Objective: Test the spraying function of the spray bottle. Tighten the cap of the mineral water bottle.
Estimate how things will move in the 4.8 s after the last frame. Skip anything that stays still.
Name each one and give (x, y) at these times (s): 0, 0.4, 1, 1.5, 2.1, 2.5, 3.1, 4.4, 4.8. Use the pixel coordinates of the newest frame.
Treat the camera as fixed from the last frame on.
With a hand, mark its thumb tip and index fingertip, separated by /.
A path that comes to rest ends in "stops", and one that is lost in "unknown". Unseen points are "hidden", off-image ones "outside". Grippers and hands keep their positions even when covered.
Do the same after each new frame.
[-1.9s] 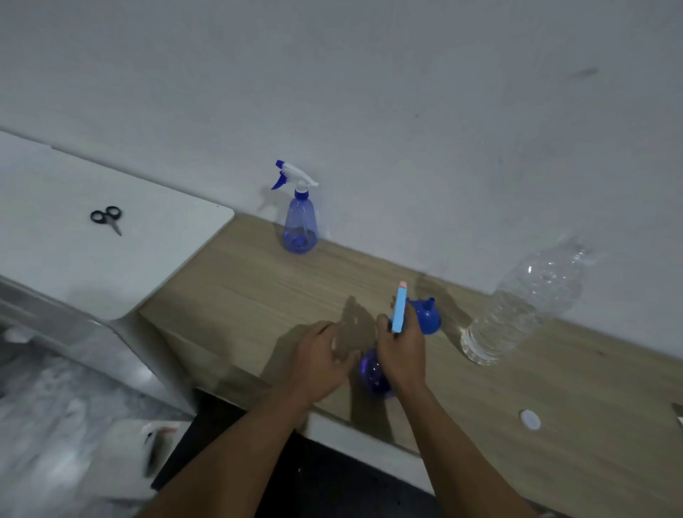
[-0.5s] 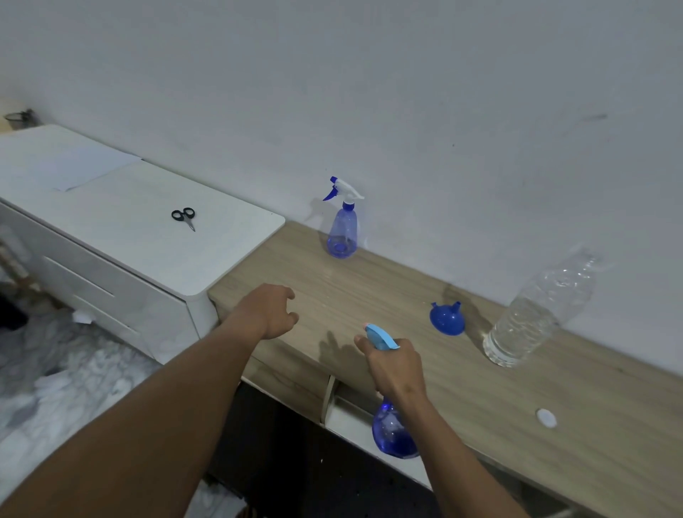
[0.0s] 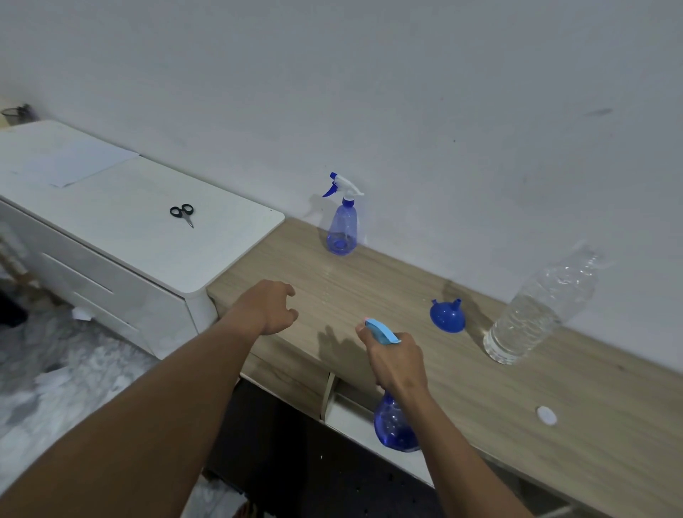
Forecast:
small purple spray bottle with light blue and pink nozzle: (394, 406) (383, 385) (367, 267) (387, 249) stops
white bottle cap: (546, 414) (546, 414) (546, 414) (546, 414) (546, 414) (546, 414) hidden (592, 250) (593, 249)
left hand: (298, 310)/(291, 288) (296, 305)/(291, 283) (358, 291)/(364, 275) (376, 266)/(381, 253) (375, 261)/(376, 246) (407, 272)/(411, 261) (543, 321)/(529, 270) (568, 316)/(541, 282) (572, 319)/(541, 282)
right hand: (361, 324)/(374, 346) (365, 313)/(371, 321) (374, 250)/(374, 238) (397, 230)/(399, 220) (404, 234)/(418, 223) (435, 271)/(448, 263) (535, 394)/(549, 383) (599, 251)/(590, 238) (595, 245)/(589, 244)

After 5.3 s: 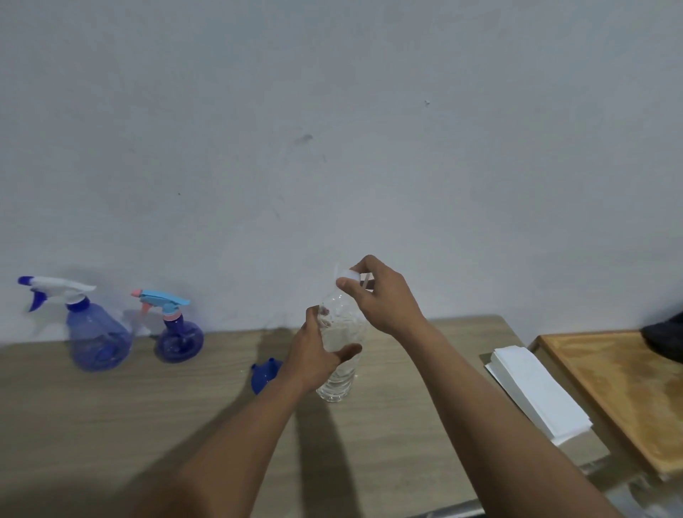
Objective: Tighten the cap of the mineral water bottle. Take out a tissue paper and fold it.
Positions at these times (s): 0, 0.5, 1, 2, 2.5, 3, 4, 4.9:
blue funnel: (265, 375) (265, 375) (265, 375) (276, 372) (244, 339) (230, 339) stops
clear plastic water bottle: (341, 340) (340, 340) (339, 340) (332, 323) (297, 294) stops
white bottle cap: (349, 278) (347, 279) (347, 279) (338, 268) (297, 239) stops
white tissue sheet: (541, 391) (541, 391) (541, 391) (541, 391) (541, 391) (541, 391) (525, 382) (522, 386)
left hand: (364, 344)/(330, 313) (364, 344)/(327, 313) (362, 343)/(322, 310) (272, 367)/(267, 356) (238, 334)/(235, 336) (260, 351)/(256, 345) (512, 370)/(518, 363) (519, 377)/(523, 374)
right hand: (340, 277)/(351, 277) (336, 280)/(349, 276) (336, 281)/(345, 274) (310, 354)/(346, 322) (274, 321)/(309, 293) (306, 327)/(335, 302) (541, 398)/(547, 399) (547, 397)/(544, 398)

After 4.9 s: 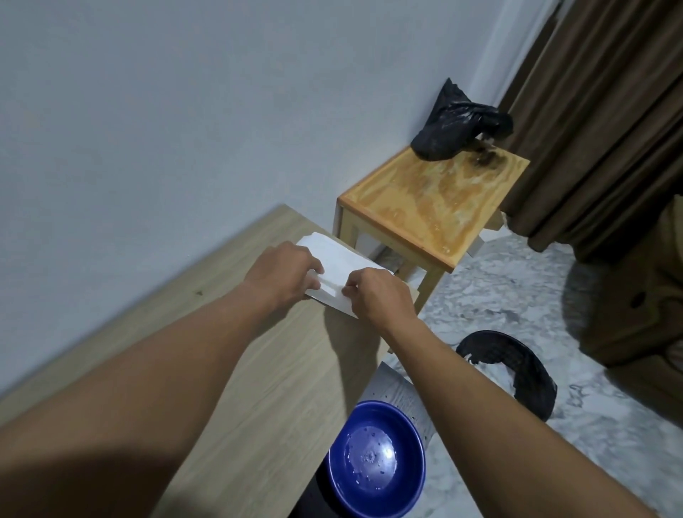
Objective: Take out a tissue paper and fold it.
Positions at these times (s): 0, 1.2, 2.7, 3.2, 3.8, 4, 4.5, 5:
white tissue sheet: (337, 267) (344, 244) (15, 336) outside outside outside outside outside
left hand: (318, 277)/(322, 268) (326, 183)/(327, 177) outside unknown
right hand: (350, 283)/(349, 284) (403, 192)/(390, 191) outside unknown

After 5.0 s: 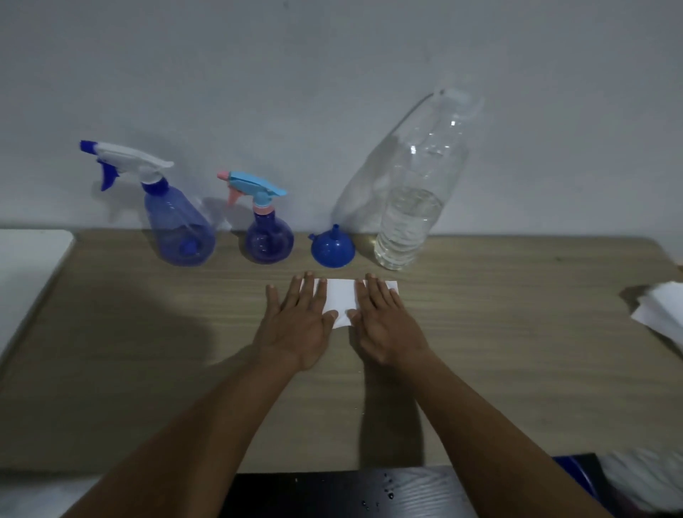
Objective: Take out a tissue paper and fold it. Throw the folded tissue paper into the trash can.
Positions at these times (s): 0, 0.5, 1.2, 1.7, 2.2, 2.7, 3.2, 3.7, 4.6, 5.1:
white tissue sheet: (340, 300) (408, 307) (367, 346) (247, 347) (140, 357) (155, 369) (248, 413) (442, 415) (651, 489) outside
left hand: (333, 307)/(321, 274) (405, 303)/(386, 278) (352, 355)/(348, 318) (220, 359)/(230, 317) (121, 374)/(128, 330) (121, 404)/(139, 357) (232, 449)/(233, 387) (433, 446)/(419, 394) (595, 458)/(601, 467) outside
right hand: (355, 309)/(362, 279) (423, 316)/(428, 287) (377, 371)/(387, 336) (236, 372)/(280, 336) (116, 384)/(173, 337) (158, 391)/(193, 371) (251, 470)/(269, 393) (473, 468)/(455, 403) outside outside

